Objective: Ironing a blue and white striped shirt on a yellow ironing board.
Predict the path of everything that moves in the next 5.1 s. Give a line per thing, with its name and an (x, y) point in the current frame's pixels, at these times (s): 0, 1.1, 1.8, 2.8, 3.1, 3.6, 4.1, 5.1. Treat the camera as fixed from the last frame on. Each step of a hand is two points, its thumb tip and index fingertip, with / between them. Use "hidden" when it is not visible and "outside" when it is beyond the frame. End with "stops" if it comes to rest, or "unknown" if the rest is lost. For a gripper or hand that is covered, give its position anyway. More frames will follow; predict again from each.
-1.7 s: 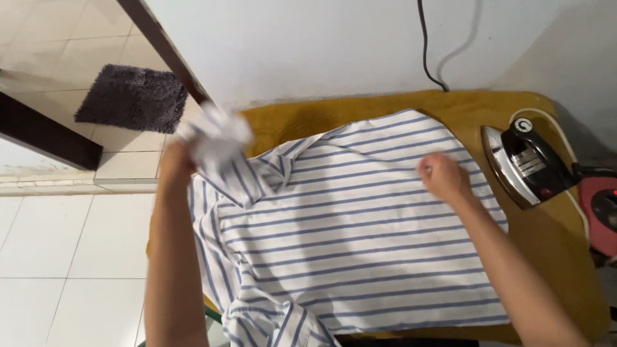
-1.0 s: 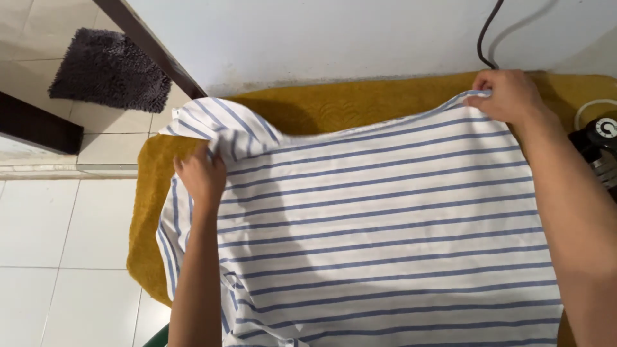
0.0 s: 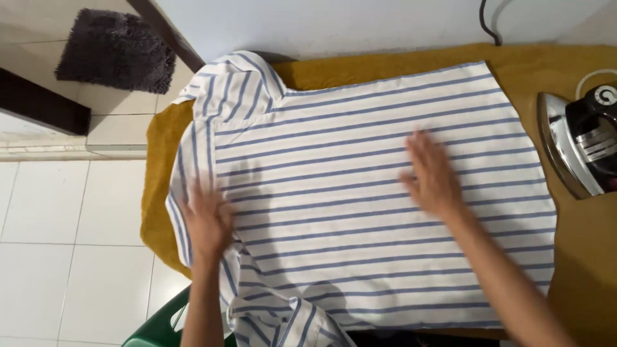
black and silver iron: (581, 143) (581, 143) (579, 142) (287, 152) (409, 117) (235, 145) (229, 137) (281, 132)
left hand: (222, 206)/(217, 191) (259, 241)/(233, 222) (212, 209)/(180, 196) (171, 203)/(173, 213) (177, 204)/(166, 206) (230, 203)/(186, 194) (232, 204)/(184, 195) (201, 200)/(155, 207)
right hand: (403, 171)/(415, 136) (420, 223)/(440, 194) (565, 120)/(571, 122) (256, 153)/(285, 146) (387, 101)/(421, 101) (207, 168)/(228, 140) (203, 155)/(226, 134) (248, 134)/(277, 124)

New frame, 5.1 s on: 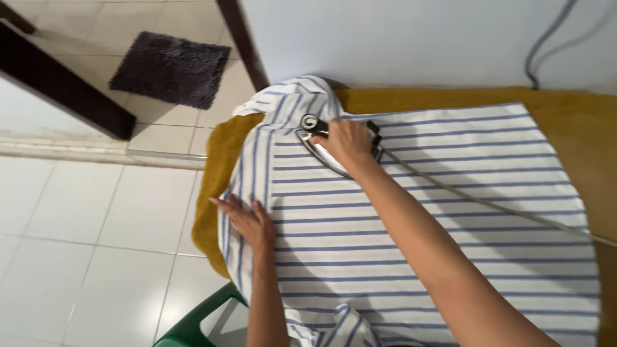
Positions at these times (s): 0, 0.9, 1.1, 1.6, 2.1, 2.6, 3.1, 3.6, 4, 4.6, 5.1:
black and silver iron: (335, 147) (476, 156) (366, 155) (340, 145) (550, 150) (355, 227) (480, 212) (533, 239) (331, 228) (256, 245) (263, 291)
left hand: (255, 199)/(212, 200) (278, 204)/(246, 182) (281, 204)/(244, 183) (280, 202)/(241, 182) (279, 207)/(240, 187) (343, 302)/(343, 307) (299, 258)/(276, 234) (290, 264)/(263, 246) (246, 286)/(249, 291) (237, 297)/(249, 296) (235, 308)/(248, 305)
right hand: (309, 144)/(335, 139) (457, 159)/(478, 145) (349, 165)/(371, 147) (314, 147)/(338, 142) (531, 131)/(560, 143) (342, 238)/(357, 220) (467, 203)/(491, 208) (517, 228)/(542, 218) (316, 234)/(337, 215) (238, 259)/(259, 243) (245, 306)/(264, 286)

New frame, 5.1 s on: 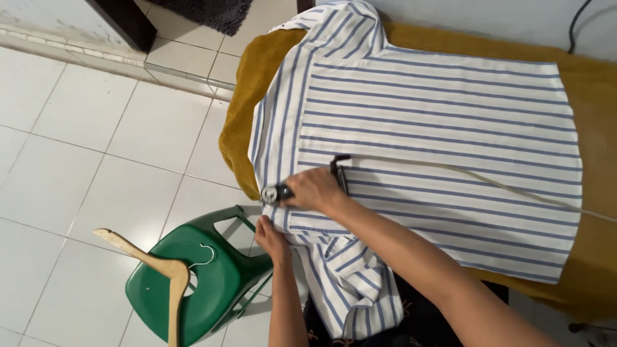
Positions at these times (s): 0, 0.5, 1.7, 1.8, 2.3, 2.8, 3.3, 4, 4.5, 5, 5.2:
blue and white striped shirt: (415, 154) (415, 154) (415, 154) (415, 154) (415, 154) (433, 148) (433, 151) (426, 146) (431, 150) (431, 146) (426, 145)
black and silver iron: (299, 195) (299, 197) (367, 191) (372, 185) (557, 211) (458, 215) (424, 219) (532, 251) (428, 231) (458, 233) (552, 234)
left hand: (262, 215)/(274, 215) (265, 222)/(276, 223) (277, 211)/(265, 210) (302, 195)/(288, 185) (347, 190)/(331, 164) (341, 274)/(351, 259) (353, 246)/(351, 234) (350, 242)/(350, 243) (351, 242)/(350, 244) (346, 239)/(345, 245) (346, 239)/(345, 245)
right hand: (280, 206)/(298, 192) (283, 206)/(302, 195) (347, 197)/(366, 180) (353, 187)/(372, 182) (552, 197)/(577, 211) (450, 225)/(469, 212) (405, 227)/(428, 225) (523, 258)/(554, 254) (414, 247)/(439, 236) (444, 248)/(471, 241) (544, 226)/(570, 236)

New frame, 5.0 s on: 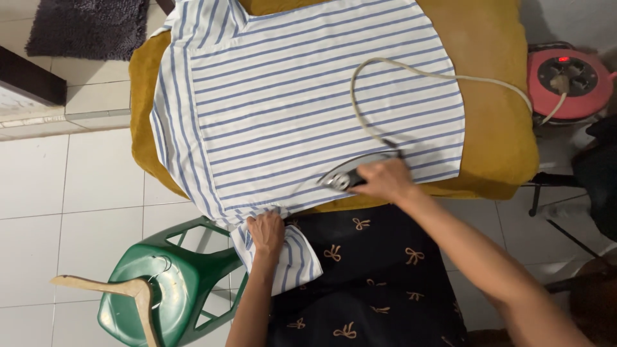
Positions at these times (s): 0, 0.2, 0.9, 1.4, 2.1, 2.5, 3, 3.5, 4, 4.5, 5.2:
blue and white striped shirt: (307, 108) (302, 109) (318, 114) (300, 109) stops
black and silver iron: (355, 175) (431, 146) (260, 174) (282, 123) (437, 68) (391, 43) (438, 76) (401, 162) (439, 70) (460, 9) (482, 65)
left hand: (273, 219)/(275, 225) (273, 219)/(275, 224) (289, 235)/(283, 238) (232, 157)/(210, 142) (225, 159)/(201, 144) (224, 160)/(201, 146) (223, 157)/(199, 142) (218, 156)/(194, 142) (217, 160)/(192, 146) (215, 162)/(191, 149) (207, 165)/(188, 153)
right hand: (346, 193)/(369, 179) (421, 141)/(448, 141) (241, 182)/(255, 167) (259, 119)/(280, 116) (425, 47)/(449, 51) (373, 27)/(397, 29) (435, 49)/(455, 59) (398, 168)/(422, 160) (435, 50)/(459, 53) outside (478, 81)/(498, 74)

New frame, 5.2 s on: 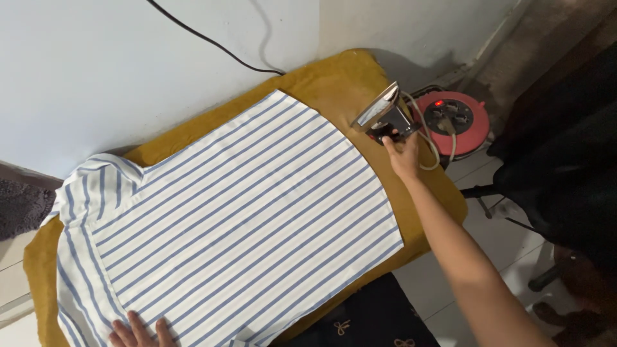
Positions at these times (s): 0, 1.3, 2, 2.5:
blue and white striped shirt: (231, 231) (271, 231) (265, 214) (263, 261)
black and silver iron: (386, 116) (396, 108) stops
left hand: (156, 309)/(129, 306) (191, 290)/(194, 297) outside outside
right hand: (388, 134)/(401, 122) (488, 178)/(485, 169) (349, 268)/(344, 256) outside

